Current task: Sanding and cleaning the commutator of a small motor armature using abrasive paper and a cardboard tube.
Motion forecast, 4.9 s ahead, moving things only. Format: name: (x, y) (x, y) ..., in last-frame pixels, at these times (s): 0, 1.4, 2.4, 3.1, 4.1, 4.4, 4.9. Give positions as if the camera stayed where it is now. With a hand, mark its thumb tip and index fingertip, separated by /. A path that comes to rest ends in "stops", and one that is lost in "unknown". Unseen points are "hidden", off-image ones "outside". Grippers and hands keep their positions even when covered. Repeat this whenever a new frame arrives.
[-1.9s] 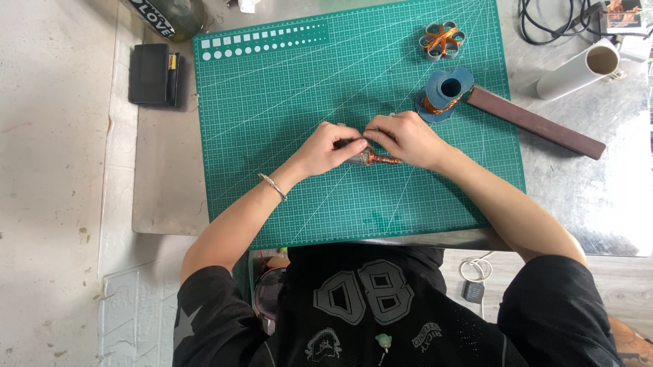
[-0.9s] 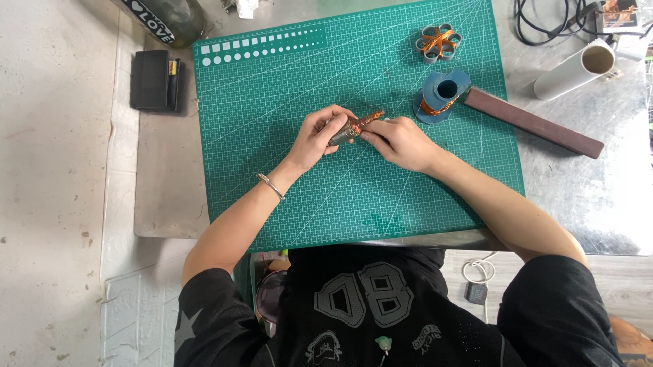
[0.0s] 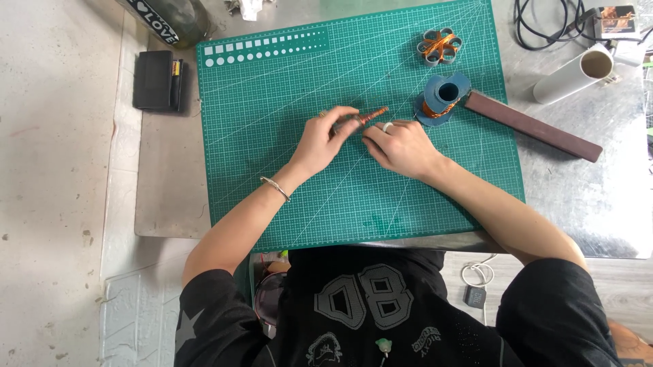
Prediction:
copper-wound motor armature: (354, 123) (363, 146) (376, 147) (376, 146) (378, 146) (374, 151) (374, 151)
cardboard tube with white toilet paper: (573, 75) (573, 75) (573, 75) (573, 75) (573, 75) (575, 82) (439, 128)
left hand: (357, 124)/(359, 115) (374, 152)/(362, 145) (376, 162)/(364, 148) (374, 158)/(370, 142) (374, 157)/(374, 139) (367, 140)/(368, 121) (386, 176)/(398, 125)
right hand: (366, 139)/(370, 141) (366, 131)/(359, 127) (372, 126)/(361, 122) (374, 129)/(360, 124) (479, 76)/(488, 61) (596, 75)/(581, 82) (470, 144)/(457, 139)

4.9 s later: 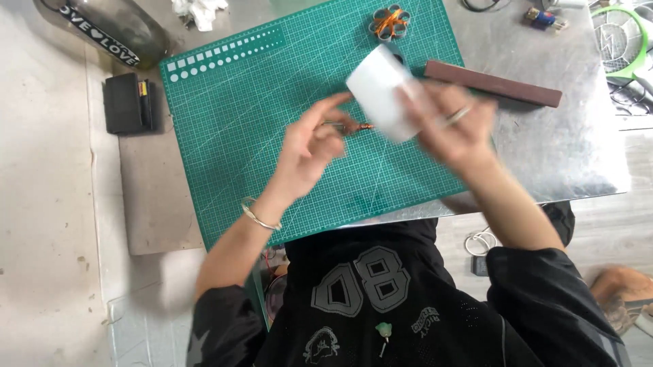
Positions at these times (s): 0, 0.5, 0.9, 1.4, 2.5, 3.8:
cardboard tube with white toilet paper: (388, 94) (364, 132) (400, 124) (391, 135) (423, 129) (384, 111)
left hand: (343, 146)/(351, 99) (355, 154)/(341, 128) (344, 175)/(338, 177) (363, 183)/(354, 179) (345, 229)/(352, 210) (385, 135)/(355, 151)
right hand: (422, 105)/(408, 102) (384, 140)/(381, 116) (428, 139)/(417, 122) (385, 131)/(385, 107) (434, 121)/(436, 105) (410, 104)/(400, 88)

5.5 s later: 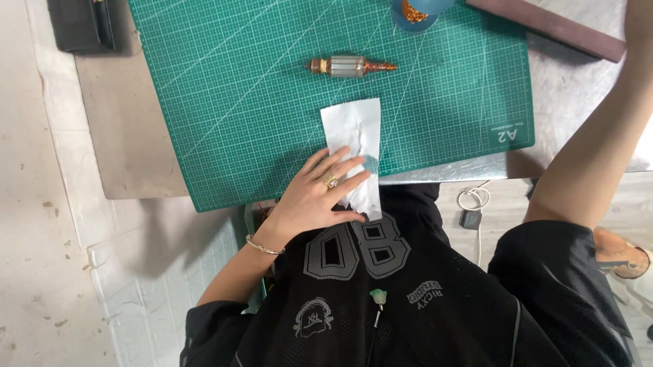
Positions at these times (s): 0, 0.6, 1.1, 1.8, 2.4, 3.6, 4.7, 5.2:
torn white tissue sheet: (354, 153) (350, 151) (335, 153) (334, 153) (359, 168) hidden hidden hidden
left hand: (365, 220)/(369, 173) (355, 188)/(361, 184) (339, 163)/(342, 160) (334, 156)/(326, 135) (304, 178)/(335, 132) (387, 337)/(430, 302) (417, 287)/(445, 281) (398, 286)/(426, 279)
right hand: outside/(615, 15) (371, 114)/(372, 103) (358, 136)/(352, 134) (357, 160)/(349, 149) (400, 177)/(388, 171) (429, 162)/(416, 153) (416, 131)/(402, 128) (417, 134)/(404, 131)

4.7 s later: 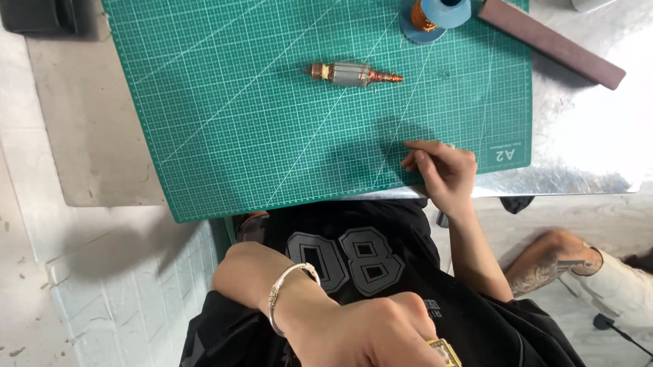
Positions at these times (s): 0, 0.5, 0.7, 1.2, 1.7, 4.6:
left hand: outside/(481, 352) (432, 359)/(456, 344) (433, 351)/(453, 338) (423, 350)/(446, 334) (403, 353)/(429, 334) (390, 303)/(376, 300)
right hand: (418, 148)/(403, 144) (418, 151)/(405, 147) (419, 151)/(406, 148) (418, 151)/(405, 148) (419, 156)/(406, 153) (407, 309)/(422, 289)

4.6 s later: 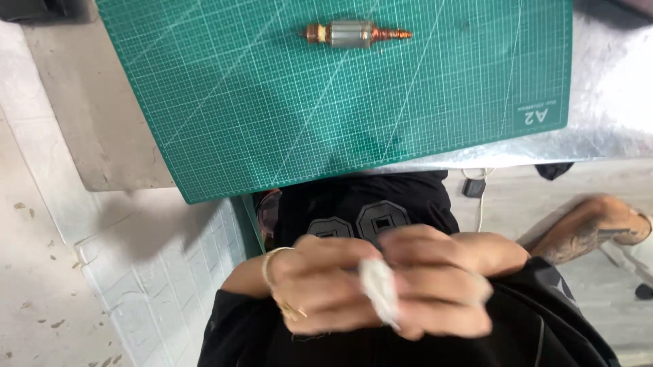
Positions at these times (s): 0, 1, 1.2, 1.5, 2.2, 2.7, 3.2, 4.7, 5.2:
cardboard tube with white toilet paper: hidden outside outside outside (448, 89) (416, 111) (406, 122) (424, 125) (430, 137)
torn white tissue sheet: (380, 291) outside outside outside hidden hidden hidden hidden hidden
right hand: (418, 296)/(435, 276) outside outside outside (468, 78)/(472, 24) (418, 90)/(424, 84) (412, 100)/(414, 95) (430, 108)/(421, 93) (416, 103)/(403, 95)

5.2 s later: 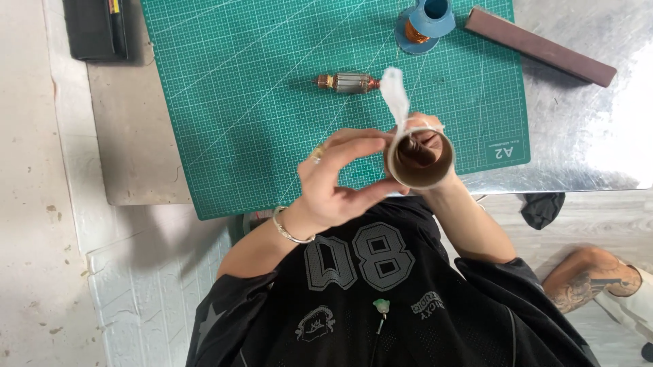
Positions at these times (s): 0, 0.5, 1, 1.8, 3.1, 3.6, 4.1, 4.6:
cardboard tube with white toilet paper: (420, 156) (427, 180) (429, 203) (412, 140) (416, 149) (422, 150) (422, 159) (420, 167)
left hand: (402, 179)/(383, 143) (420, 207)/(401, 166) (427, 251)/(418, 155) (409, 139)/(390, 142) (395, 180)/(395, 157) (394, 167)/(396, 163) (403, 186)/(386, 168) (399, 185)/(393, 174)
right hand: (409, 132)/(399, 126) (400, 127)/(387, 120) (396, 147)/(380, 134) (412, 162)/(394, 132) (421, 158)/(397, 101) (419, 161)/(414, 95) (407, 186)/(423, 119) (402, 184)/(436, 145)

